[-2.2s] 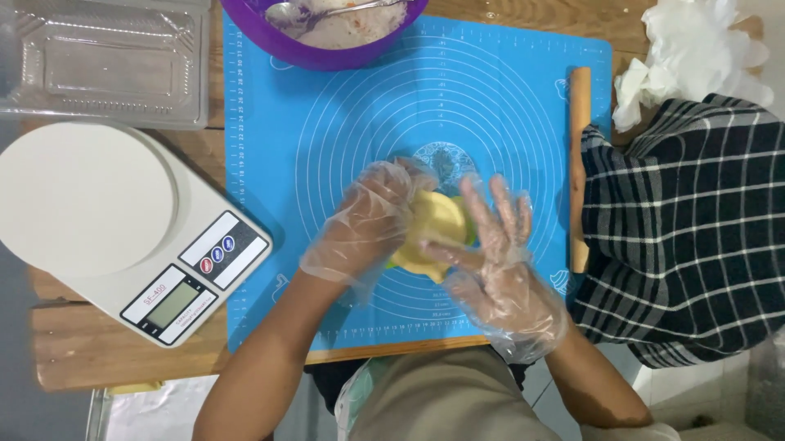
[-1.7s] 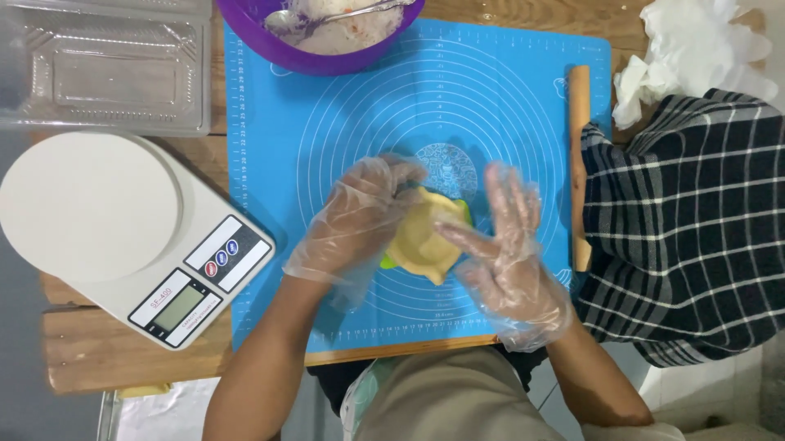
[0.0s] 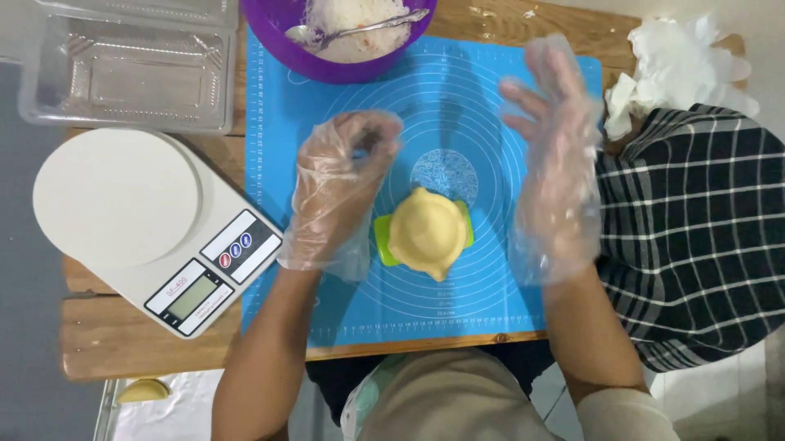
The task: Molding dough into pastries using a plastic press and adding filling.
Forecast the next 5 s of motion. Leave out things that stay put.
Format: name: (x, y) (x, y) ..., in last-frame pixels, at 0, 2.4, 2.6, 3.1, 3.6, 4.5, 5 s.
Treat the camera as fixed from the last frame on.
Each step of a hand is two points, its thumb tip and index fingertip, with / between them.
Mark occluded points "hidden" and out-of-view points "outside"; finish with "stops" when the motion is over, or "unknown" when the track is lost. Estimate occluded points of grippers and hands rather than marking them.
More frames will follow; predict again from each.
purple bowl of noodle filling: (339, 22) (436, 69) (437, 70) (403, 56) stops
metal spoon: (351, 29) (446, 116) (435, 134) (436, 130) (404, 127) (404, 101) (404, 118)
left hand: (390, 139)/(397, 133) (398, 165)/(327, 80) (406, 175)/(334, 76) (394, 164)/(312, 78) (392, 163)/(314, 75) (396, 159)/(318, 71) (403, 158)/(319, 74)
right hand: (585, 112)/(556, 54) (513, 179)/(467, 122) (511, 195)/(448, 141) (489, 191)/(453, 141) (457, 177)/(428, 140) (443, 154)/(421, 110) (425, 162)/(415, 140)

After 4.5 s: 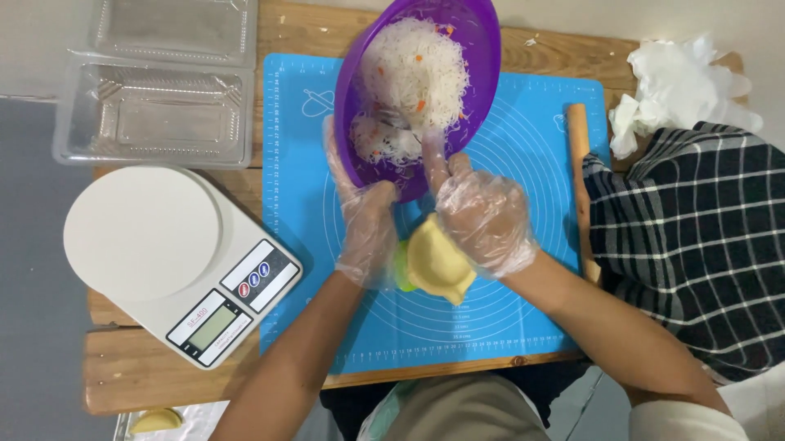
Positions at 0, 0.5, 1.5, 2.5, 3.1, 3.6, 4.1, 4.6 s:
purple bowl of noodle filling: (417, 93) (416, 93) (423, 98) (419, 92) (410, 92) (409, 88) (405, 94) (399, 99)
metal spoon: (415, 132) (414, 147) (434, 180) (427, 142) (434, 147) (449, 136) (518, 195) (509, 272)
spoonful of noodle filling: hidden (382, 150) (399, 164) (375, 115) (388, 126) (403, 110) (467, 167) (469, 250)
left hand: (409, 189)/(332, 108) (417, 189)/(334, 111) (406, 187)/(376, 158) (412, 192)/(324, 105) (409, 190)/(315, 104) (408, 180)/(316, 101) (390, 187)/(321, 116) (387, 186)/(334, 131)
right hand: (454, 181)/(432, 139) (436, 189)/(426, 167) (471, 212)/(451, 197) (452, 157)/(425, 130) (467, 166)/(446, 144) (486, 161)/(460, 140) (572, 232)/(535, 197) (545, 299)/(520, 269)

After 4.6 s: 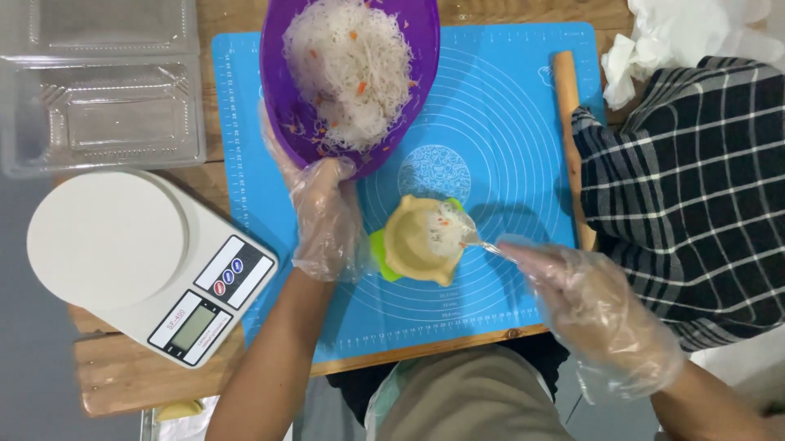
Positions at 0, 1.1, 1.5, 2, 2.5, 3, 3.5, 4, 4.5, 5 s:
purple bowl of noodle filling: (350, 71) (344, 77) (345, 69) (303, 44) (294, 47) (291, 55) (310, 64) stops
metal spoon: (491, 247) (474, 210) (365, 123) (328, 87) (281, 64) (276, 68) (313, 86) stops
spoonful of noodle filling: (448, 228) (422, 237) stops
left hand: (349, 169)/(290, 114) (344, 169)/(279, 118) (340, 162)/(266, 102) (312, 96)/(231, 57) (302, 83)/(218, 65) (285, 90)/(217, 73) (316, 124)/(256, 113) (411, 289)/(365, 234) (419, 282)/(392, 216) (416, 282)/(386, 213)
right hand: (531, 272)/(500, 243) (549, 230)/(492, 205) (402, 130)/(401, 77) (437, 294)/(421, 242) (440, 285)/(423, 230) (447, 295)/(426, 246) (467, 281)/(447, 228) (477, 280)/(447, 237) (490, 287)/(460, 227) (442, 314)/(433, 239)

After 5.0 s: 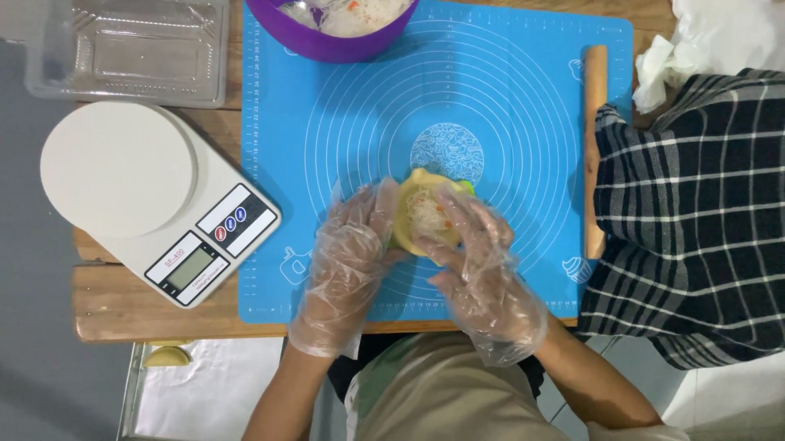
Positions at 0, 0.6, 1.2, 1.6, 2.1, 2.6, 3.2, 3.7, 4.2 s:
green plastic dumpling press: (427, 216) (427, 216) (427, 222) (424, 225) (426, 222) (438, 222) (434, 220) (436, 216) (471, 220)
round yellow dough wrapper: (427, 216) (428, 216) (423, 222) (420, 225) (426, 223) (440, 222) (433, 218) (435, 213) (474, 218)
left hand: (412, 257)/(392, 183) (408, 262)/(398, 186) (417, 257)/(387, 182) (399, 266)/(384, 181) (414, 267)/(376, 185) (444, 263)/(416, 192) (448, 261)/(427, 185) (440, 263)/(407, 202) (470, 245)/(460, 197)
right hand: (433, 281)/(435, 208) (427, 281)/(416, 236) (500, 208)/(486, 173) (459, 240)/(471, 187) (467, 233)/(481, 179) (469, 236)/(490, 180) (455, 254)/(473, 197) (454, 247)/(476, 197) (479, 243)/(485, 188)

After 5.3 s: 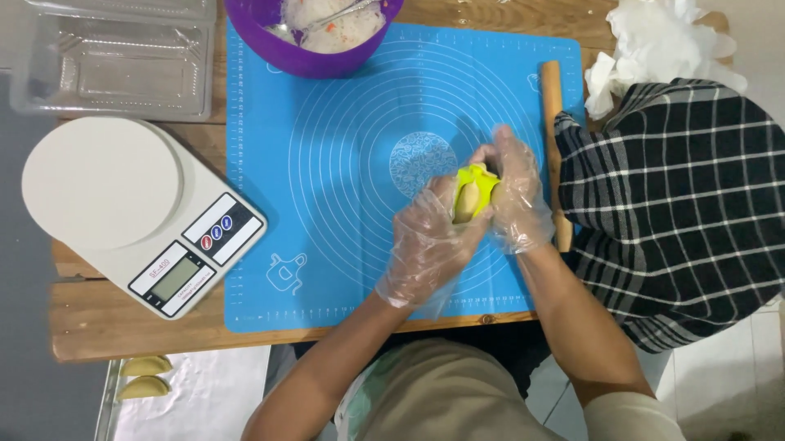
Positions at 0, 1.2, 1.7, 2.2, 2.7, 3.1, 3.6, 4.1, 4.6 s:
green plastic dumpling press: (473, 194) (487, 209) (478, 179) (476, 193) (485, 185) (460, 169) (453, 169) (438, 137) (414, 119)
round yellow dough wrapper: (469, 198) (482, 215) (469, 182) (467, 198) (478, 180) (449, 163) (443, 168) (432, 139) (407, 119)
strip of excess dough: hidden hidden hidden hidden hidden hidden (484, 143) (502, 146) (478, 207)
left hand: (497, 209)/(463, 193) (481, 233)/(475, 204) (481, 215)/(462, 166) (494, 220)/(467, 184) (504, 196)/(480, 179) (473, 182)/(458, 141) (466, 191)/(460, 143) (456, 139)/(433, 105) (435, 124)/(400, 95)
right hand: (498, 130)/(465, 173) (530, 124)/(474, 178) (538, 117)/(465, 146) (519, 130)/(474, 169) (528, 114)/(490, 168) (515, 118)/(481, 121) (464, 168)/(473, 147) (539, 121)/(529, 126) (491, 135)/(477, 142)

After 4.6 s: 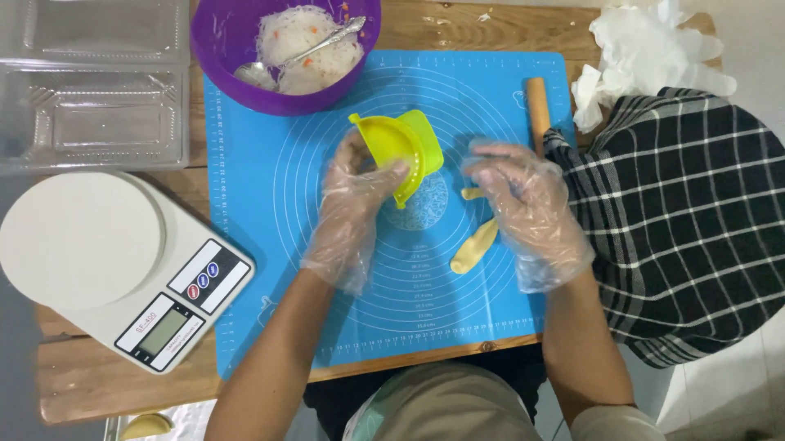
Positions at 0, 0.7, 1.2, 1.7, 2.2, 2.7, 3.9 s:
green plastic dumpling press: (399, 153) (452, 210) (451, 206) (437, 184) stops
round yellow dough wrapper: (391, 153) (444, 219) (441, 211) hidden hidden hidden hidden
left hand: (419, 159)/(383, 127) (474, 231)/(445, 208) (473, 225)/(449, 193) (463, 178)/(436, 141) (469, 196)/(421, 148) (459, 179)/(415, 141) (456, 190)/(428, 150)
right hand: (477, 169)/(465, 174) (478, 150)/(449, 190) (477, 150)/(449, 180) (458, 203)/(456, 159) (437, 222)/(448, 162) (439, 218)/(447, 157) (469, 185)/(446, 160)

